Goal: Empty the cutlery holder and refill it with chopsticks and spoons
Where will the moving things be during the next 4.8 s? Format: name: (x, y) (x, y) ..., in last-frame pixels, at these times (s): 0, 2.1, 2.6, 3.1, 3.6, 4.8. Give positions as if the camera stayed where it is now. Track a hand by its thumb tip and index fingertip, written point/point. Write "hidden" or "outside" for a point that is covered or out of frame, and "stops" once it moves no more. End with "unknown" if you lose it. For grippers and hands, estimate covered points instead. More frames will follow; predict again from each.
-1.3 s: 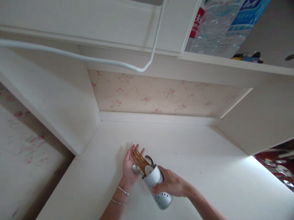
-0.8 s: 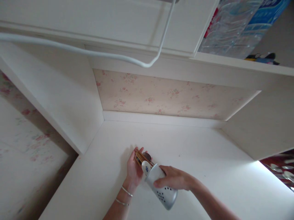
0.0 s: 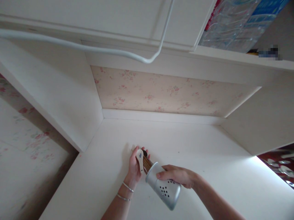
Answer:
perforated metal cutlery holder: (164, 186) hidden (172, 194) (170, 196) (169, 196) (172, 204)
bunch of chopsticks and spoons: (143, 161) (117, 131) (131, 133) (126, 135) (132, 134) (126, 130)
left hand: (140, 148)/(140, 148) (142, 129)/(139, 126) (137, 123)/(134, 122) (131, 121)/(129, 118) (143, 126)/(140, 124) (135, 138)/(131, 133)

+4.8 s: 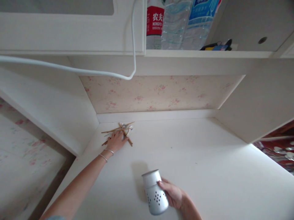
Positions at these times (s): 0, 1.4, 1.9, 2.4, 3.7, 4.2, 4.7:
perforated metal cutlery holder: (155, 193) hidden (143, 121) stops
left hand: (128, 138)/(124, 134) (125, 168)/(126, 159) (139, 161)/(141, 163) (142, 164)/(144, 164) (142, 164)/(145, 164) (141, 153)/(142, 154) (141, 157)/(142, 159)

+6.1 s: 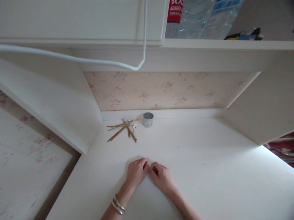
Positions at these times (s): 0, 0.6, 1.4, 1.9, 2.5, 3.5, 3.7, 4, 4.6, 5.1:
perforated metal cutlery holder: (148, 120) (148, 120) (148, 120) (148, 120) (148, 120) (152, 124) (156, 137) (160, 156) stops
bunch of chopsticks and spoons: (126, 128) (126, 128) (127, 129) (127, 147) (121, 162) (122, 160) stops
wooden chopstick: hidden hidden hidden hidden (126, 149) (119, 153) (119, 153) (119, 153) (119, 153) (123, 149)
wooden chopstick: hidden hidden hidden hidden (121, 186) (122, 177) stops
wooden chopstick: hidden hidden hidden hidden (123, 185) (124, 175) stops
left hand: (147, 163)/(148, 165) (145, 155)/(146, 157) (137, 123)/(134, 121) (138, 144)/(137, 136) (128, 165)/(133, 152) (148, 194)/(153, 195) (148, 195)/(153, 197) (149, 196)/(154, 198) (129, 163)/(131, 162) (127, 150)/(128, 151)
right hand: (151, 168)/(151, 171) (151, 168)/(151, 171) (151, 164)/(151, 167) (151, 166)/(150, 168) (149, 153)/(149, 149) (155, 128)/(155, 126) (160, 142)/(160, 139) (165, 163)/(164, 160) (172, 167)/(171, 160) (173, 166)/(172, 163)

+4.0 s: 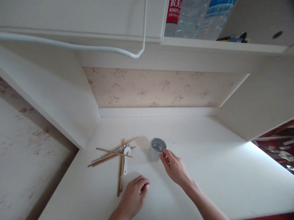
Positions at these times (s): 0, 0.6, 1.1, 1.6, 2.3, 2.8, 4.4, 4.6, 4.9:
wooden chopstick: (117, 148) (117, 148) (122, 144) (128, 128) (159, 136) (161, 138) (154, 134) stops
wooden chopstick: (114, 153) (114, 153) (114, 153) (114, 153) (114, 153) (114, 153) (111, 150) (112, 149) (118, 147)
left hand: (146, 185)/(151, 188) (128, 155)/(129, 155) (125, 145)/(127, 146) (131, 126)/(129, 124) (158, 136)/(157, 135) (156, 140)/(156, 138) (150, 169)/(151, 170) unknown
right hand: (162, 155)/(161, 153) (168, 159)/(168, 153) (169, 158)/(168, 156) (169, 158)/(167, 156) (170, 159)/(168, 157) (169, 160)/(167, 158) (120, 153)/(120, 152) (121, 152)/(120, 153) (124, 152)/(122, 151)

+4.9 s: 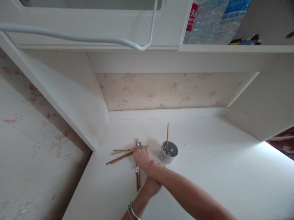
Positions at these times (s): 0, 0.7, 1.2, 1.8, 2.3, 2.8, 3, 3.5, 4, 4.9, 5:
wooden chopstick: (131, 149) (160, 145) (177, 132) (171, 138) stops
wooden chopstick: (137, 171) (137, 171) (137, 171) (137, 171) (137, 171) (137, 171) (137, 171) (137, 171) (141, 165) (169, 132) (169, 127)
right hand: (138, 154)/(135, 153) (162, 138)/(160, 130) (178, 128)/(175, 126) (172, 134)/(168, 135) (171, 135)/(167, 139) (175, 140)/(173, 134) (182, 146)/(181, 138) (184, 154)/(182, 147) (171, 164)/(178, 146) (170, 163)/(176, 146) (170, 163)/(175, 146)

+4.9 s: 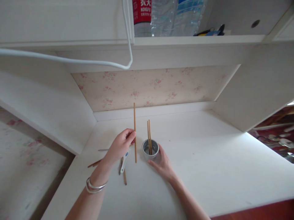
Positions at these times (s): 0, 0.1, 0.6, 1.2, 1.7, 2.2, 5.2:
wooden chopstick: (135, 133) (138, 127) (146, 135) (148, 136) (148, 136) (148, 137) (151, 139)
wooden chopstick: (124, 166) (124, 166) (124, 166) (124, 166) (124, 166) (124, 166) (164, 129)
left hand: (136, 132)/(137, 136) (139, 129)/(139, 131) (147, 139)/(147, 140) (148, 137)/(149, 137) (147, 137)/(149, 138) (155, 159)/(146, 143) (156, 162)/(150, 147)
right hand: (150, 162)/(157, 144) (150, 161)/(156, 144) (151, 161)/(154, 145) (151, 161)/(154, 146) (151, 161)/(155, 146) (152, 161)/(154, 146) (162, 132)/(167, 124)

